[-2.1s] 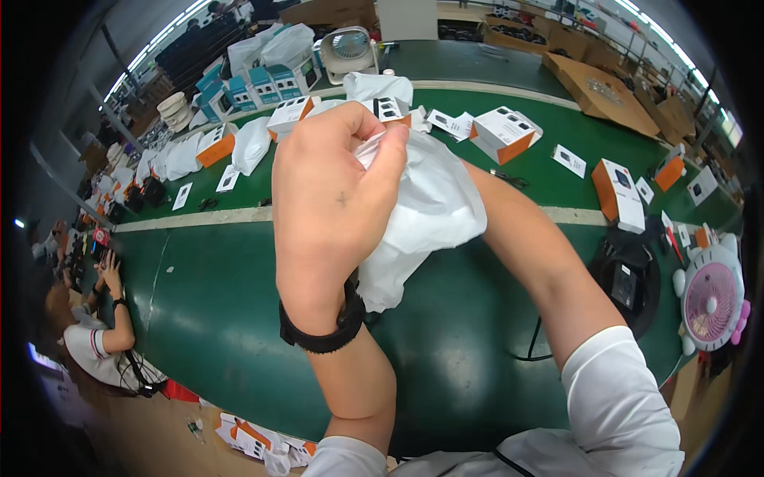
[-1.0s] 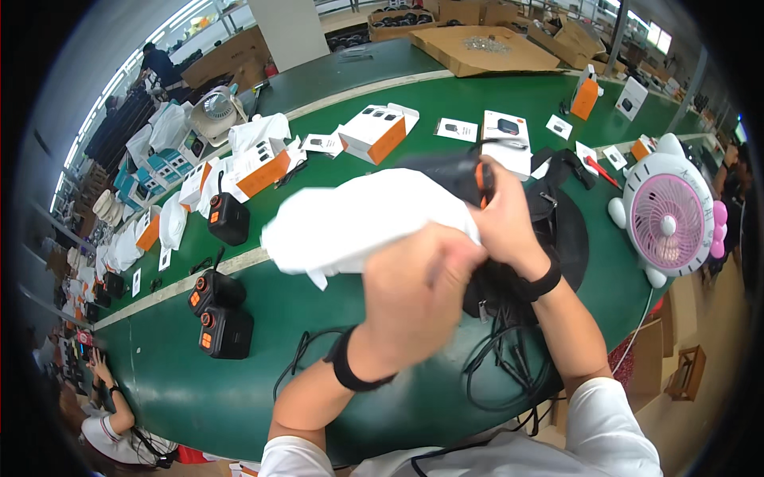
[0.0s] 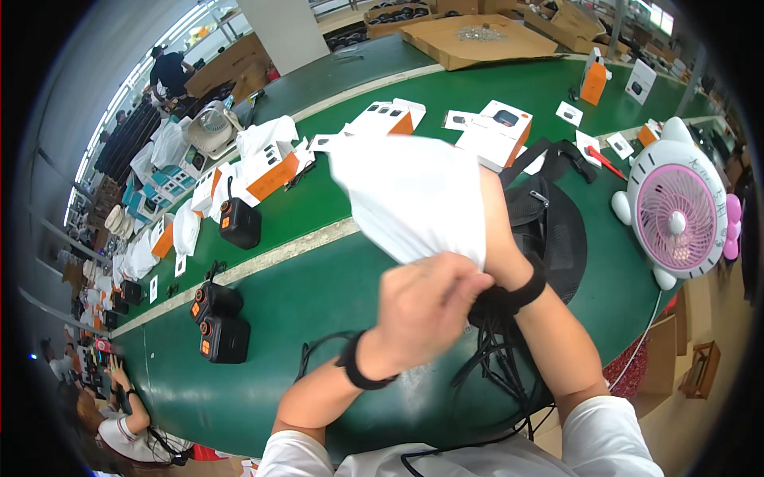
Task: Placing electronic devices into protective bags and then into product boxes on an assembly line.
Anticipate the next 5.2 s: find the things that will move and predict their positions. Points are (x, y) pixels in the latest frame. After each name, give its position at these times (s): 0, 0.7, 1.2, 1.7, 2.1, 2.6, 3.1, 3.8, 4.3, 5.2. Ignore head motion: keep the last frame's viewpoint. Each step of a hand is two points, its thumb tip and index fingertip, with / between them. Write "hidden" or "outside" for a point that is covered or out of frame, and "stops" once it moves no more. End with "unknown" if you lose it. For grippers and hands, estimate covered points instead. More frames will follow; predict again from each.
black speaker with orange buttons: (240, 222) (240, 222) (240, 222) (240, 222) (240, 222) (437, 223) (505, 146) (405, 190) hidden hidden
white protective bag: (412, 197) (567, 137) (375, 235) (351, 241) (410, 94) stops
white protective bag: (267, 135) (267, 135) (267, 135) (267, 135) (267, 135) (267, 135) (320, 113) (365, 232) (485, 149) (418, 188)
white and orange product box: (384, 122) (403, 140) (366, 276) (366, 220) (465, 95) stops
white and orange product box: (269, 169) (269, 169) (269, 169) (269, 169) (269, 169) (269, 169) (269, 169) (269, 169) (269, 169) (317, 177)
left hand: (469, 263)/(460, 268) (403, 110)/(394, 115) (351, 236)/(345, 223) (369, 222)/(359, 198) (397, 137)/(357, 125) (381, 231)/(401, 185) (295, 113)/(295, 119) (328, 223)/(342, 226) (372, 95)/(376, 87) (384, 209)/(373, 172)
right hand: (430, 194)/(428, 153) (569, 237)/(573, 198) (421, 244)/(428, 190) (410, 240)/(387, 181) (452, 203)/(439, 159) (409, 237)/(396, 171) (470, 152)/(475, 123) (392, 222)/(405, 169) (456, 176)/(457, 147) (446, 225)/(447, 191)

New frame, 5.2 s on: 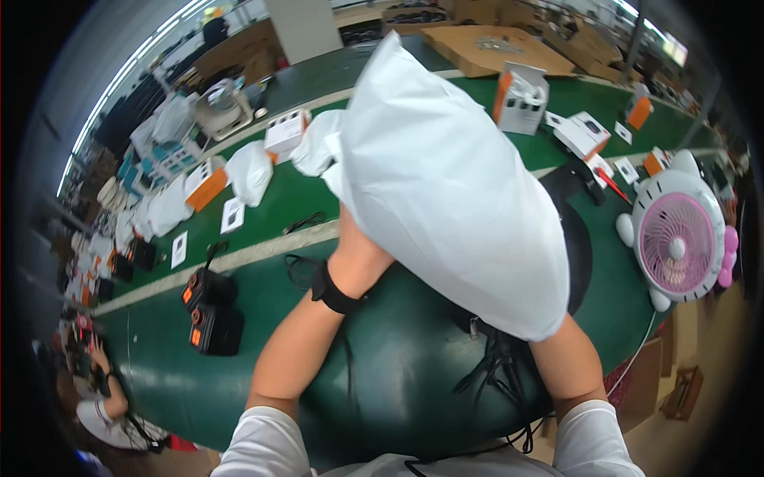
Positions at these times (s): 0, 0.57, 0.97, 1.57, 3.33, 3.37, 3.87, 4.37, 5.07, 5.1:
black speaker with orange buttons: (208, 290) (208, 290) (208, 290) (205, 281) (401, 290) (389, 282) (379, 219) (362, 251) hidden hidden
white protective bag: (448, 191) (407, 241) (432, 148) (428, 93) stops
white protective bag: (318, 143) (318, 143) (318, 143) (318, 143) (244, 271) (245, 270) (262, 311) (257, 205) (293, 249) (298, 246)
white and orange product box: (372, 173) (425, 195) (450, 151) (514, 105) stops
left hand: (409, 208)/(401, 169) (400, 214)/(393, 206) (421, 137)/(419, 137) (213, 289)/(189, 277) (230, 202)/(241, 226) (234, 201)/(249, 222) (286, 219)/(310, 227) (264, 226)/(261, 232) (389, 332)/(369, 329) (396, 339)/(377, 336)
right hand: (471, 231)/(477, 197) (440, 249)/(422, 207) (488, 191)/(480, 155) (491, 203)/(477, 164) (467, 401)/(404, 217) (433, 395)/(392, 217) (406, 249)/(387, 188) (382, 300)/(386, 227) (367, 257)/(381, 198) (365, 256)/(379, 197)

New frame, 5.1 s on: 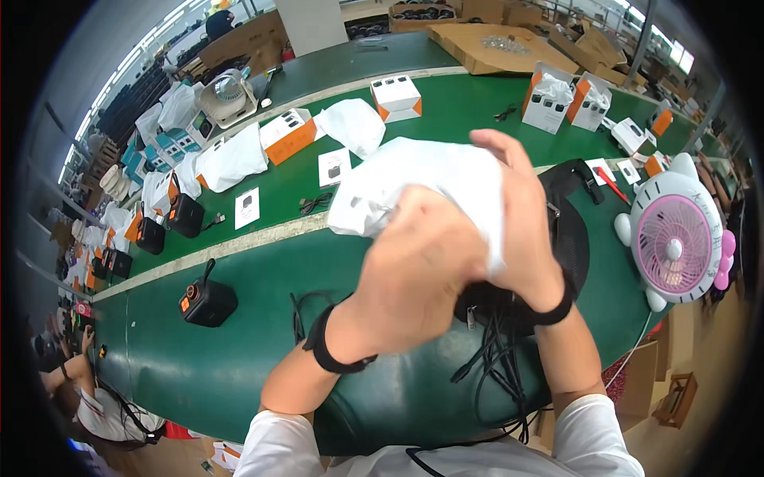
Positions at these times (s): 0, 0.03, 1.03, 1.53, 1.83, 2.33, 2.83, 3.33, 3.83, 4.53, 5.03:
black speaker with orange buttons: (208, 303) (208, 303) (208, 303) (208, 303) (208, 303) (208, 303) (208, 303) (208, 303) (193, 303) (593, 119) (483, 210)
white protective bag: (418, 185) (421, 183) (630, 149) (528, 151) (453, 200) (459, 205) (407, 226) (423, 169) (443, 97) stops
white protective bag: (352, 125) (352, 125) (352, 125) (352, 125) (352, 125) (352, 125) (352, 125) (352, 125) (352, 125) (412, 117) (308, 206)
white and orange product box: (395, 98) (395, 98) (393, 91) (417, 82) (424, 253) (434, 220) (443, 201) (519, 109) stops
left hand: (489, 264)/(472, 263) (493, 271)/(478, 269) (404, 84)/(391, 59) (417, 175)/(436, 144) (387, 265)/(401, 246) (386, 273)/(397, 253) (394, 260)/(387, 221) (481, 135)/(475, 102) (191, 329)/(174, 290) (413, 137)/(412, 134) (217, 185)/(249, 160)
right hand: (450, 210)/(465, 160) (448, 209)/(461, 160) (584, 208)/(609, 186) (530, 183)/(554, 148) (452, 197)/(468, 151) (427, 244)/(435, 199) (409, 248)/(403, 216) (636, 260)/(616, 209) (372, 267)/(359, 228) (602, 119)/(594, 110) (536, 307)/(460, 104)

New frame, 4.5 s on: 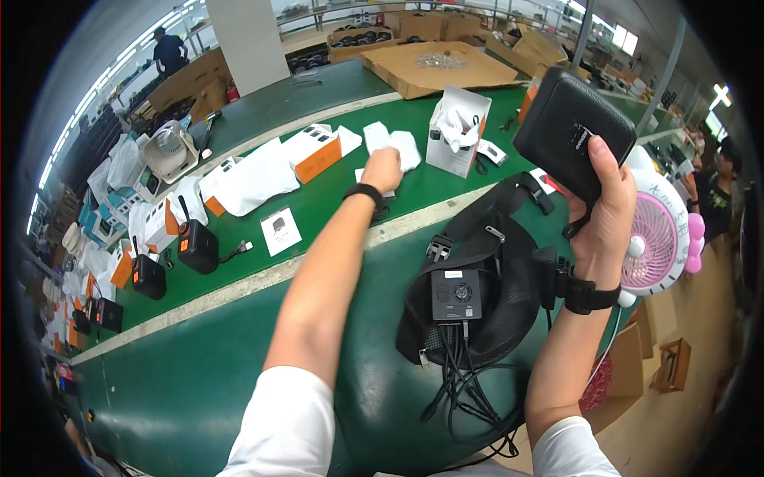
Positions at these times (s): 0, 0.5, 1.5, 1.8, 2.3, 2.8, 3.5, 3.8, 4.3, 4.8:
black speaker with orange buttons: (574, 134) (509, 232) (402, 227) (314, 272) (357, 226) (319, 227) (409, 180) hidden hidden hidden
white protective bag: (394, 145) (328, 243) (281, 278) (235, 304) (263, 225) (241, 204) (375, 121) (660, 220) (629, 189) (308, 266)
white and orange product box: (313, 151) (313, 151) (313, 151) (313, 151) (313, 151) (313, 151) (313, 151) (386, 138) (377, 166) (347, 314)
left hand: (396, 164)/(395, 162) (232, 227)/(271, 199) (247, 226)/(245, 252) (197, 248)/(231, 268) (396, 402)/(358, 396) (242, 240)/(238, 237) (372, 288)/(365, 277) (405, 107)/(401, 89) (393, 151)/(370, 153) (320, 307)/(332, 278)
right hand: (588, 137)/(577, 127) (597, 285)/(488, 140) (452, 273)/(385, 196) (302, 326)/(304, 249) (320, 222)/(318, 213) (276, 272)/(312, 200) (404, 167)/(426, 126) (583, 201)/(594, 137) (557, 212)/(575, 146) (331, 297)/(351, 202)

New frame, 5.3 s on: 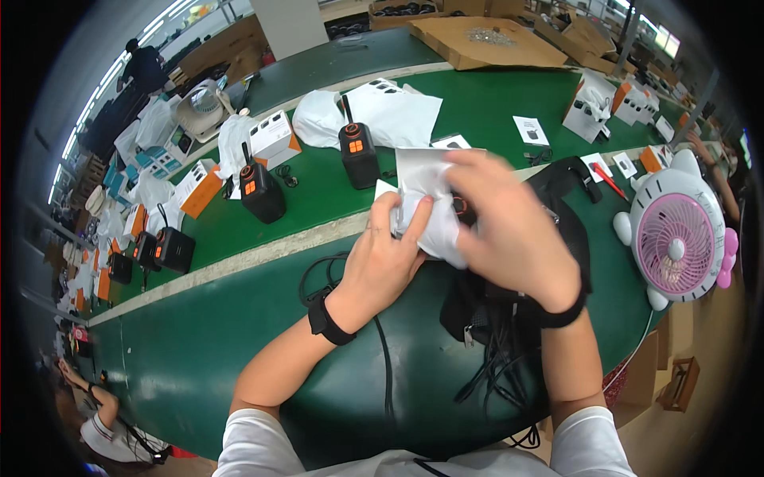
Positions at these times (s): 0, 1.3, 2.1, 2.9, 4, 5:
black speaker with orange buttons: (358, 154) (576, 126) (537, 168) hidden (408, 206) (354, 244)
white protective bag: (432, 221) hidden (543, 88) stops
white protective bag: (400, 117) (383, 112) (457, 138) (649, 156) (175, 266) (180, 298)
white and orange product box: (424, 197) (530, 99) stops
white and orange product box: (380, 91) (380, 91) (380, 91) (407, 114) (317, 266) (253, 262)
left hand: (420, 251)/(426, 206) (451, 116)/(423, 104) (507, 207)/(503, 206) (427, 95)/(408, 84) (332, 264)/(336, 247) (345, 285)/(315, 251)
right hand: (460, 214)/(451, 181) (565, 130)/(579, 125) (502, 174)/(511, 135) (660, 165)/(650, 127) (371, 224)/(385, 158) (358, 257)/(350, 216)

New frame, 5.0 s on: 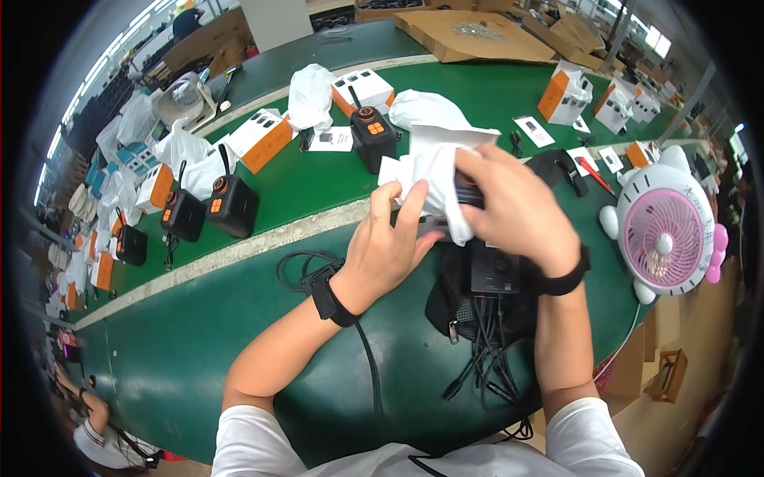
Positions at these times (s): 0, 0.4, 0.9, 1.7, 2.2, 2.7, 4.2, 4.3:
black speaker with orange buttons: (374, 138) (374, 138) (385, 123) (638, 120) (160, 415) (221, 262) (139, 410) (138, 422)
white protective bag: (439, 179) (479, 101) (523, 94) stops
white protective bag: (426, 111) (426, 111) (426, 111) (452, 83) (297, 314) (235, 277) (98, 279) (100, 276)
white and orange product box: (436, 179) (486, 104) (523, 89) stops
left hand: (435, 238)/(428, 197) (465, 111)/(464, 105) (389, 145)/(379, 104) (422, 105)/(423, 102) (267, 217)/(272, 190) (225, 207)/(268, 193) (193, 317)/(182, 287) (197, 312)/(192, 284)
right hand: (466, 202)/(461, 166) (619, 125)/(611, 105) (524, 140)/(538, 91) (634, 117)/(620, 105) (388, 276)/(372, 157) (403, 189)/(385, 143) (207, 280)/(248, 200) (204, 273)/(249, 199)

